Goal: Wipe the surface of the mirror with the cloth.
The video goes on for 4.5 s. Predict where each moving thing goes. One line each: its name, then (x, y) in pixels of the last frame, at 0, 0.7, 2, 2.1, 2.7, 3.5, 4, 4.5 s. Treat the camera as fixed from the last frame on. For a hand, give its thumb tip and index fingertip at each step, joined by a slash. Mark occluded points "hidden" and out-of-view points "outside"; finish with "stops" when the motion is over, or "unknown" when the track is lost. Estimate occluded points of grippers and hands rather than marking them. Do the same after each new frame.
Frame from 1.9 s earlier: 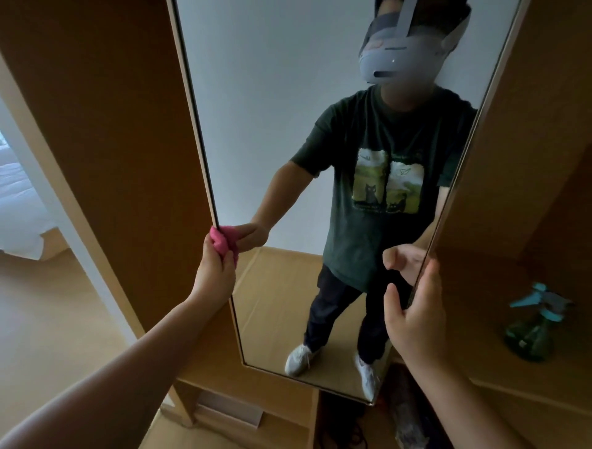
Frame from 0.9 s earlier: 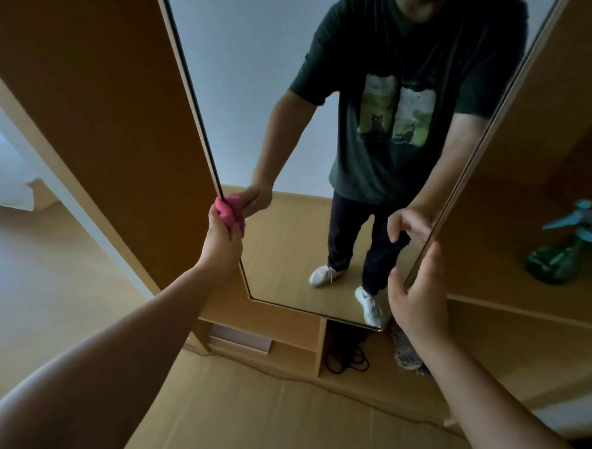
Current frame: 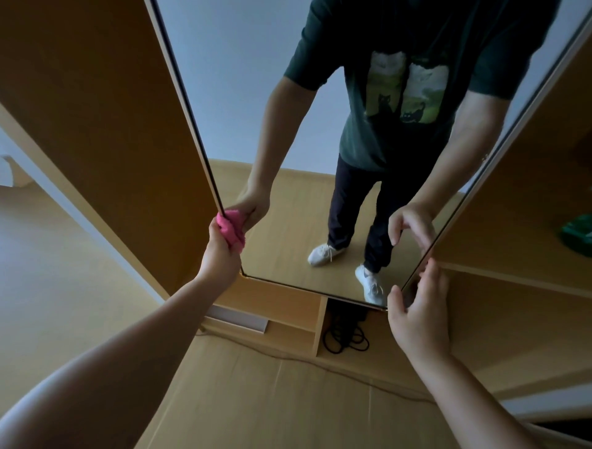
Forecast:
pink cloth: (229, 231) (240, 265) (280, 286) (286, 286) (332, 299) (345, 324) (228, 259) hidden
framed full-length mirror: (350, 134) (334, 159) (333, 169) (333, 169) (320, 183) outside stops
left hand: (235, 241)/(224, 213) (245, 274)/(239, 255) (295, 295)/(269, 285) (299, 296)/(284, 288) (337, 301)/(333, 293) (349, 341)/(333, 313) (209, 300)/(215, 225) unknown
right hand: (395, 288)/(430, 259) (394, 296)/(426, 267) (394, 305)/(420, 263) (398, 305)/(420, 262) (418, 307)/(422, 261) (431, 318)/(415, 288) (232, 260)/(225, 229) unknown

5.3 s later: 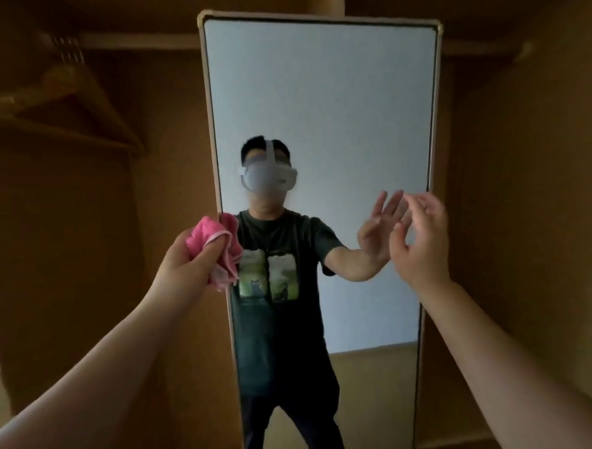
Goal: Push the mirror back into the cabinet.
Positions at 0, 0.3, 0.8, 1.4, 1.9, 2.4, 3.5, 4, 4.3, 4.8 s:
pink cloth: (213, 248) (212, 248) (222, 246) (217, 239) (220, 236) (212, 236) (201, 243) (200, 248) (241, 267) (448, 358)
framed full-length mirror: (324, 245) (327, 250) (337, 249) (344, 248) (331, 250) (323, 248) (307, 247) (302, 248) (306, 273) (306, 273)
left hand: (222, 239)/(216, 230) (219, 238)/(217, 228) (231, 230)/(229, 229) (222, 226)/(217, 224) (227, 223)/(225, 231) (220, 224)/(215, 228) (208, 228)/(204, 231) (206, 233)/(202, 235) (249, 256)/(245, 257) (476, 351)/(444, 322)
right hand: (400, 220)/(406, 194) (404, 227)/(437, 204) (434, 231)/(453, 205) (414, 245)/(439, 206) (334, 259)/(366, 199) (306, 249)/(338, 189) (298, 231)/(318, 192) (294, 233)/(305, 192) (331, 264)/(328, 241) (469, 402)/(466, 330)

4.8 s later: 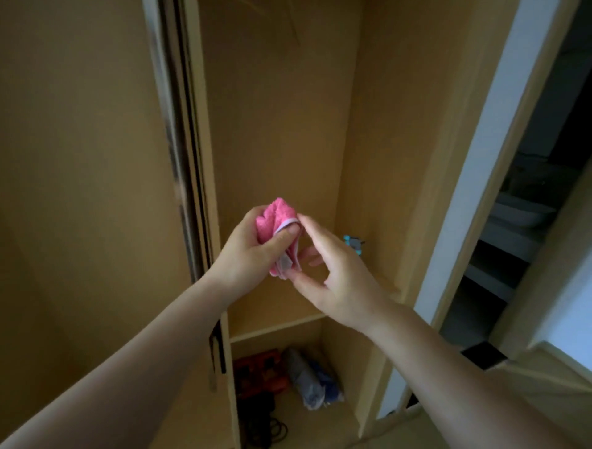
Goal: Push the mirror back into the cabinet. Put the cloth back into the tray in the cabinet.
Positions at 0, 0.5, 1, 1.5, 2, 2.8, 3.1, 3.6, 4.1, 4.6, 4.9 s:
pink cloth: (279, 235) (320, 255) (320, 244) (326, 237) (325, 237) (122, 429) outside outside outside outside outside
green spray bottle: (352, 246) (352, 246) (352, 246) (354, 262) (352, 253) (259, 343) (169, 437) (109, 430) outside outside outside
left hand: (297, 225)/(285, 208) (332, 251)/(319, 239) (330, 240)/(319, 230) (335, 235)/(322, 227) (333, 236)/(320, 227) (145, 412)/(113, 406) outside outside outside outside outside
right hand: (283, 264)/(290, 207) (339, 275)/(340, 241) (365, 255)/(369, 236) (354, 248)/(359, 250) (350, 240)/(358, 239) (253, 313)/(256, 299) (160, 402)/(161, 387) (101, 406)/(101, 388) (95, 435)/(92, 426) outside outside

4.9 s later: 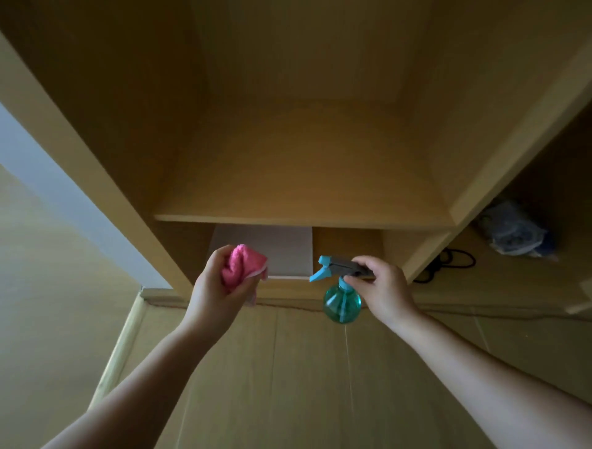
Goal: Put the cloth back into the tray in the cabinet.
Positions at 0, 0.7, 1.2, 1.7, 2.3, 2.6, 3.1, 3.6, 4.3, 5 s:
pink cloth: (244, 268) (274, 275) (279, 274) (270, 276) (269, 280) (262, 284) (262, 277) (259, 264) (262, 260) (265, 256)
green spray bottle: (341, 293) (355, 272) (355, 272) (355, 261) stops
left hand: (256, 278)/(247, 253) (282, 281)/(271, 262) (287, 281)/(278, 264) (281, 281)/(270, 264) (263, 290)/(259, 267) (271, 291)/(259, 276) (257, 273)/(260, 271) (227, 250)/(236, 245) (249, 267)/(246, 254) (245, 265)/(240, 252)
right hand: (346, 279)/(346, 269) (360, 259)/(364, 249) (365, 295)/(356, 276) (362, 293)/(351, 272) (271, 304)/(271, 267) (259, 306)/(259, 266) (263, 280)/(261, 287) (281, 253)/(273, 258) (274, 265)/(277, 252) (282, 265)/(285, 247)

